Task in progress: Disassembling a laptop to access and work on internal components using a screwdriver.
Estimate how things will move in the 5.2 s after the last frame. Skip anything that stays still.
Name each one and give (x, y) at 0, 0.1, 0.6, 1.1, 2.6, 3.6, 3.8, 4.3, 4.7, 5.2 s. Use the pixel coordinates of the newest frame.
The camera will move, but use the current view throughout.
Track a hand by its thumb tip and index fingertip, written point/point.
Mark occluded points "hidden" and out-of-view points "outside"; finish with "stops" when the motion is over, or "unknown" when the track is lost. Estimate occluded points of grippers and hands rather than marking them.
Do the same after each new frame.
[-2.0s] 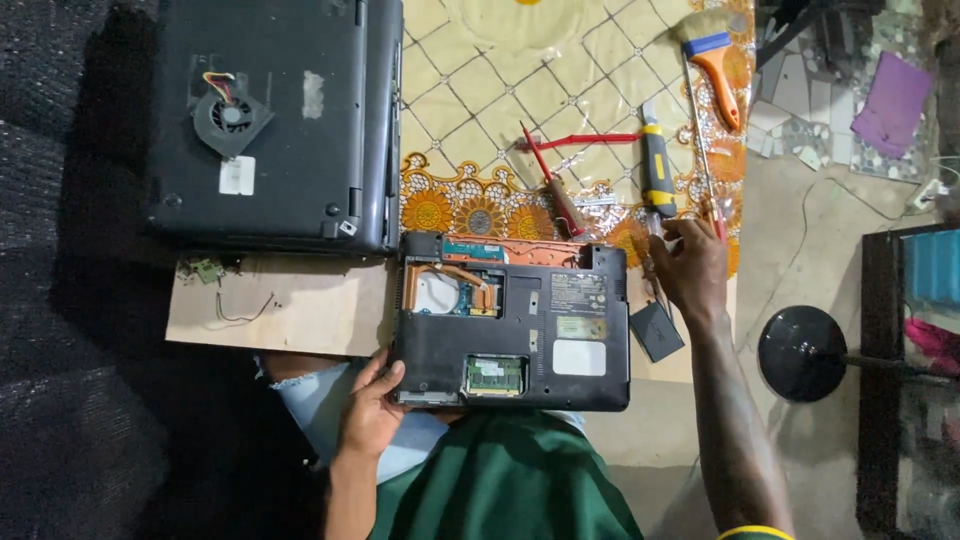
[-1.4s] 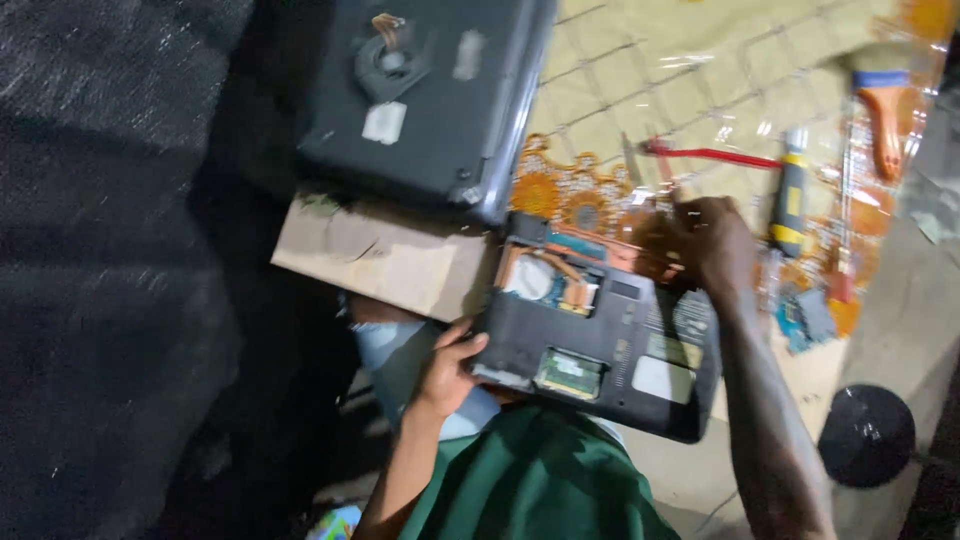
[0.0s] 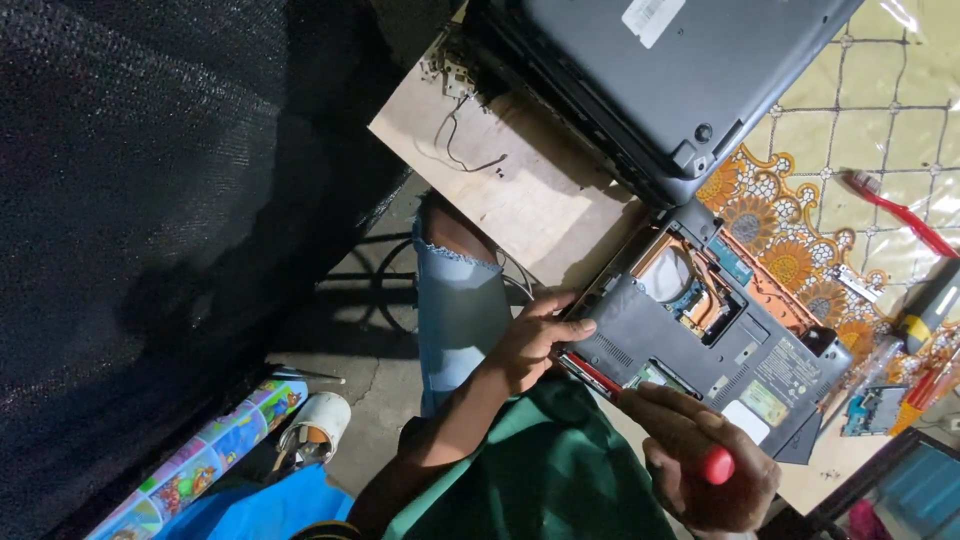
red-handled screwdriver with red shaft: (645, 411) (643, 410) (637, 409) (630, 408) (610, 407) (607, 419) (606, 417) (600, 406) (602, 409) (607, 410)
right hand: (652, 459)/(685, 412) (648, 455)/(687, 413) (640, 449)/(670, 405) (627, 457)/(671, 409) (608, 456)/(662, 466) (612, 473)/(651, 490) (642, 517)/(651, 485) (629, 476)/(658, 438) (626, 457)/(658, 466) (605, 441)/(662, 475)

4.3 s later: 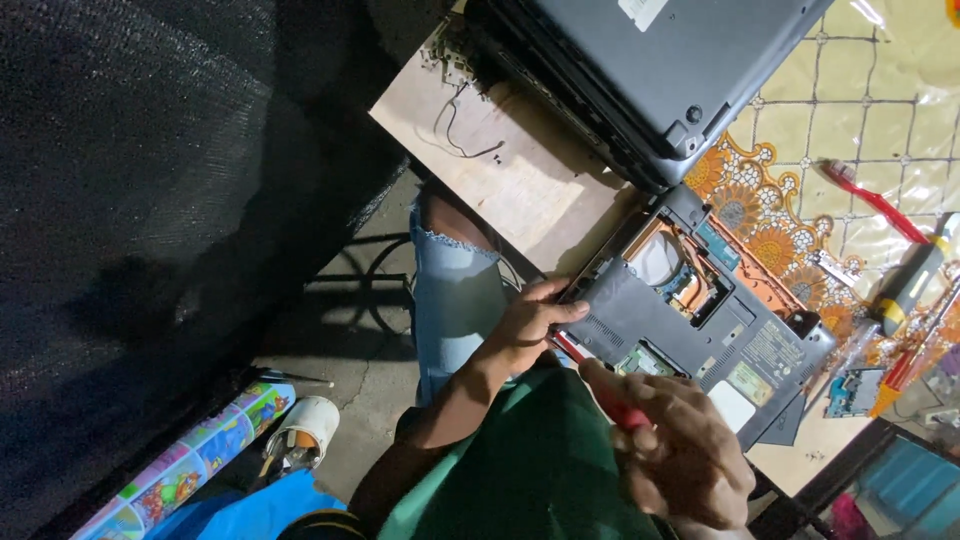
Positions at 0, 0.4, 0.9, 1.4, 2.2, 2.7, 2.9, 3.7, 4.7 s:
red-handled screwdriver with red shaft: (598, 380) (602, 379) (607, 378) (609, 382) (605, 382) (670, 422) (771, 462) (755, 449) (637, 382)
small black laptop with exposed internals: (689, 315) (690, 314) (692, 316) (692, 315) (697, 316) (703, 319) stops
left hand: (584, 308)/(579, 283) (586, 306)/(583, 282) (585, 309)/(580, 283) (585, 309)/(573, 283) (587, 308)/(589, 287) (589, 308)/(596, 301) (590, 298)/(592, 293) (584, 304)/(558, 283) (591, 299)/(580, 298)
right hand: (628, 444)/(656, 406) (626, 423)/(657, 429) (606, 408)/(662, 435) (604, 410)/(658, 427) (622, 456)/(637, 429) (713, 485)/(764, 474) (905, 528)/(922, 502) (805, 485)/(833, 460) (644, 425)/(693, 416)

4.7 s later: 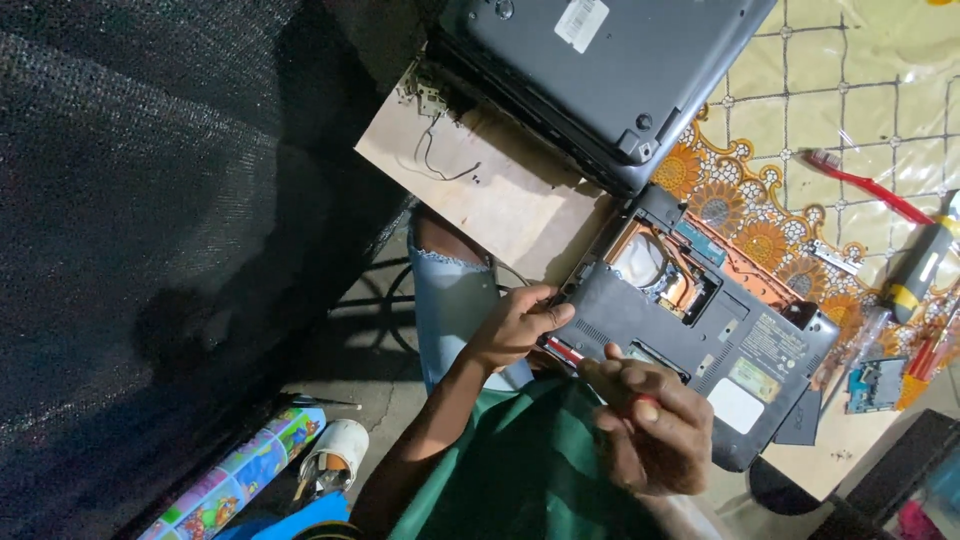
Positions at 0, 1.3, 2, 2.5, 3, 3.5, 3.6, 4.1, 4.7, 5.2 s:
right hand: (609, 419)/(645, 405) (608, 439)/(693, 458) (601, 426)/(643, 424) (595, 420)/(657, 435) (597, 423)/(680, 433) (604, 424)/(649, 414) (622, 422)/(633, 412) (614, 450)/(623, 423) (588, 411)/(657, 418) (603, 429)/(671, 433)

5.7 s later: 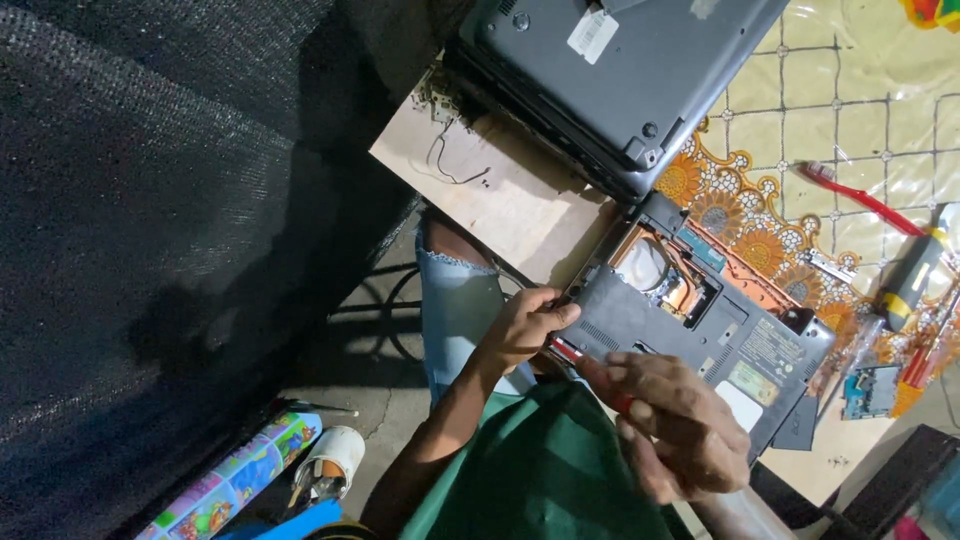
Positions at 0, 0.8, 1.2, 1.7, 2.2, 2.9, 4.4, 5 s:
red-handled screwdriver with red shaft: (595, 375) (601, 374) (596, 379) (596, 380) (594, 372) (735, 445) (737, 449) hidden
small black laptop with exposed internals: (689, 322) (691, 325) (690, 324) (689, 323) (690, 323) (696, 322) (680, 323) (635, 330)
left hand: (576, 305)/(577, 313) (577, 305)/(583, 320) (576, 305)/(574, 312) (576, 304)/(567, 298) (578, 305)/(568, 297) (552, 306)/(567, 297) (539, 339)/(544, 327) (532, 343)/(546, 330)
right hand: (629, 424)/(640, 416) (638, 438)/(650, 414) (607, 432)/(635, 416) (616, 434)/(649, 423) (623, 430)/(653, 405) (800, 444)/(808, 445) (597, 400)/(648, 302) (598, 399)/(635, 298)

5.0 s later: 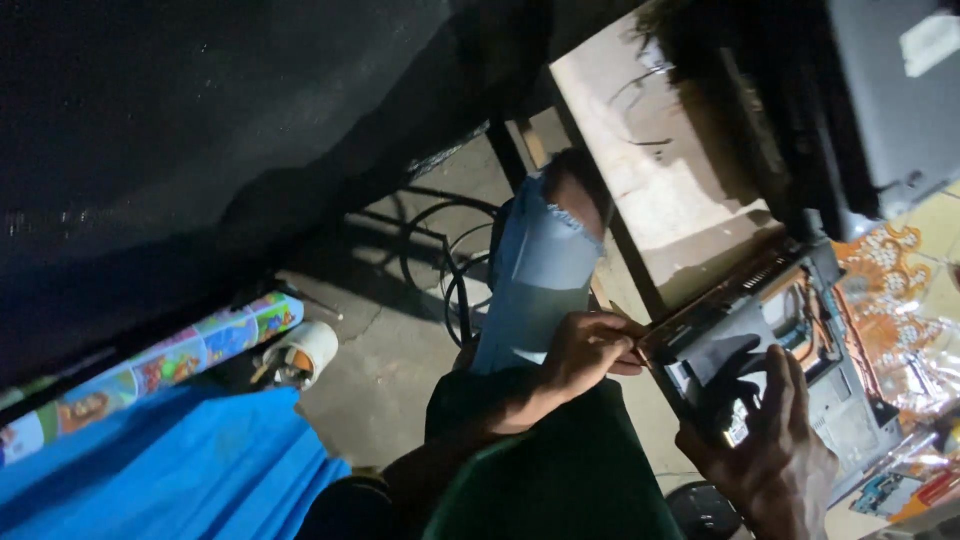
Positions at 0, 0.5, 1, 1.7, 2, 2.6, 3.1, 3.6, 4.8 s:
red-handled screwdriver with red shaft: hidden hidden hidden hidden hidden (803, 440) (814, 420) (785, 417) (804, 419)
small black laptop with exposed internals: (765, 375) (746, 365) (754, 374) (803, 372) (812, 375) (799, 372) stops
left hand: (630, 341)/(650, 334) (634, 329)/(649, 321) (661, 340)/(655, 342) (675, 371)/(663, 341) (678, 367)/(664, 347) (652, 361)/(648, 334) (656, 363)/(660, 334) (656, 362)/(657, 334) (660, 366)/(656, 325)

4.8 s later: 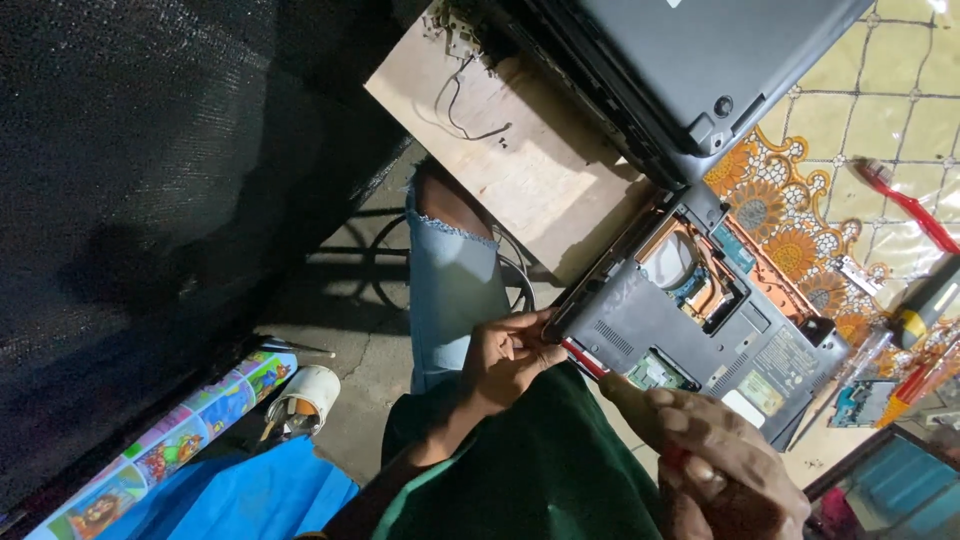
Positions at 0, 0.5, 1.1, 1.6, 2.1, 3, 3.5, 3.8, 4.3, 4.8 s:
left hand: (561, 351)/(556, 309) (557, 345)/(558, 322) (557, 346)/(558, 320) (555, 344)/(558, 318) (558, 343)/(561, 318) (559, 344)/(561, 317) (559, 341)/(556, 314) (559, 346)/(561, 316) (559, 342)/(557, 311) (540, 336)/(550, 318)
right hand: (678, 468)/(686, 452) (659, 442)/(728, 447) (658, 476)/(724, 446) (692, 475)/(725, 443) (711, 482)/(707, 421) (655, 461)/(716, 419) (649, 409)/(706, 426) (679, 445)/(693, 407) (656, 402)/(723, 438) (639, 437)/(699, 394)

